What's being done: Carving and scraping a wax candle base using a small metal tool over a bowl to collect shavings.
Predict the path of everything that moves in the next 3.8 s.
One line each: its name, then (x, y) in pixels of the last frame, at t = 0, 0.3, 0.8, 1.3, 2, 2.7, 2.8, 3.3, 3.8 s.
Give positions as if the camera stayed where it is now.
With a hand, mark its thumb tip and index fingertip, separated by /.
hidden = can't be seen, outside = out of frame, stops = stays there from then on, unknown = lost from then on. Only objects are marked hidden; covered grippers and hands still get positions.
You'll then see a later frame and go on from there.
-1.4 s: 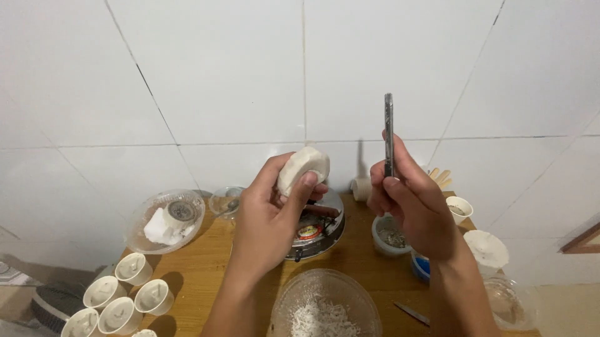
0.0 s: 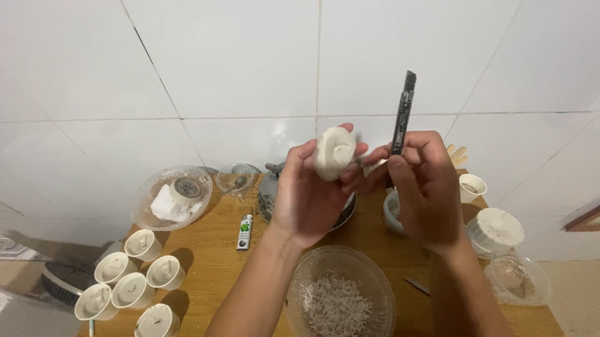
white wax candle base: (335, 154) (328, 154) (336, 158) (336, 173) (332, 175) (335, 177) (334, 179) (334, 183) (330, 185)
black metal utility knife: (401, 126) (404, 130) (381, 149) (361, 176) (363, 189) (360, 192) (362, 194) (362, 201) (361, 201)
left hand: (317, 140)/(350, 129) (311, 138)/(350, 129) (333, 129)/(357, 134) (339, 139)/(355, 173) (332, 138)/(353, 155) (331, 145)/(344, 167) (330, 147)/(345, 168) (339, 152)/(344, 170) (339, 153)/(350, 173)
right hand: (395, 157)/(393, 153) (408, 148)/(379, 143) (388, 163)/(360, 148) (374, 182)/(357, 146) (359, 195)/(360, 150) (366, 201)/(358, 162) (365, 202)/(356, 164) (362, 208)/(362, 154) (357, 209)/(348, 161)

